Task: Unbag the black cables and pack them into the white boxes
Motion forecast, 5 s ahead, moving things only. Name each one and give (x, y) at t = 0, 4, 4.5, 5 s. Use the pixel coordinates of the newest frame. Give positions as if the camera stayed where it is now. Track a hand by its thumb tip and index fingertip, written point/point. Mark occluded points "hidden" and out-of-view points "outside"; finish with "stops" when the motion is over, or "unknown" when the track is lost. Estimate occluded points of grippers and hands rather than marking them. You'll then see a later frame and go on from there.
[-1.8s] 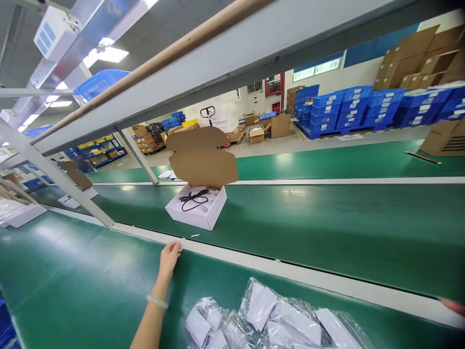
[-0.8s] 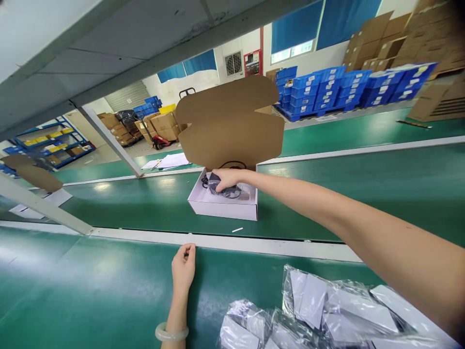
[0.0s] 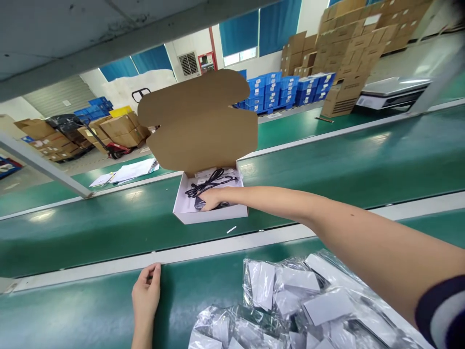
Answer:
right hand: (202, 213)/(201, 201) outside outside unknown

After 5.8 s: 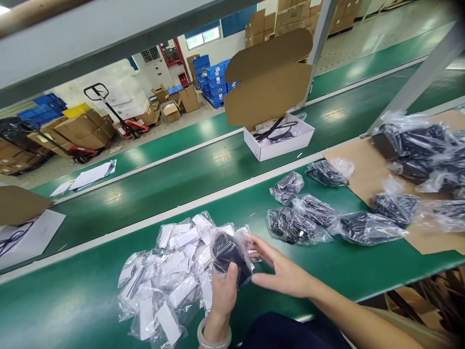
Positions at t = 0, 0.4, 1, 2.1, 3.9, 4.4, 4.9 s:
bagged black power adapter: (231, 256) (240, 256) (243, 265) (242, 257) hidden (116, 198) (122, 208)
coiled black cable: (13, 238) (13, 238) (13, 238) (13, 238) (13, 238) (26, 185) (75, 183)
left hand: (231, 260)/(219, 239) (252, 270)/(229, 234) (246, 279)/(239, 247) (239, 261)/(238, 248) (91, 222)/(93, 221) (103, 197)/(106, 200) (109, 190)/(110, 189)
right hand: (251, 274)/(243, 236) (253, 284)/(239, 244) (252, 281)/(242, 249) (246, 278)/(238, 251) unknown

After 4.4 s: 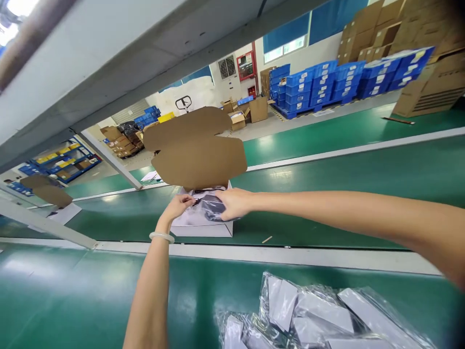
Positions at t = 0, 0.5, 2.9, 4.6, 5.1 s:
bagged black power adapter: (211, 207) (205, 217) hidden hidden hidden
coiled black cable: (202, 193) (222, 191) hidden hidden hidden
left hand: (196, 201)/(196, 204) (204, 194)/(202, 193) unknown
right hand: (223, 218)/(217, 203) (211, 224)/(206, 220) unknown

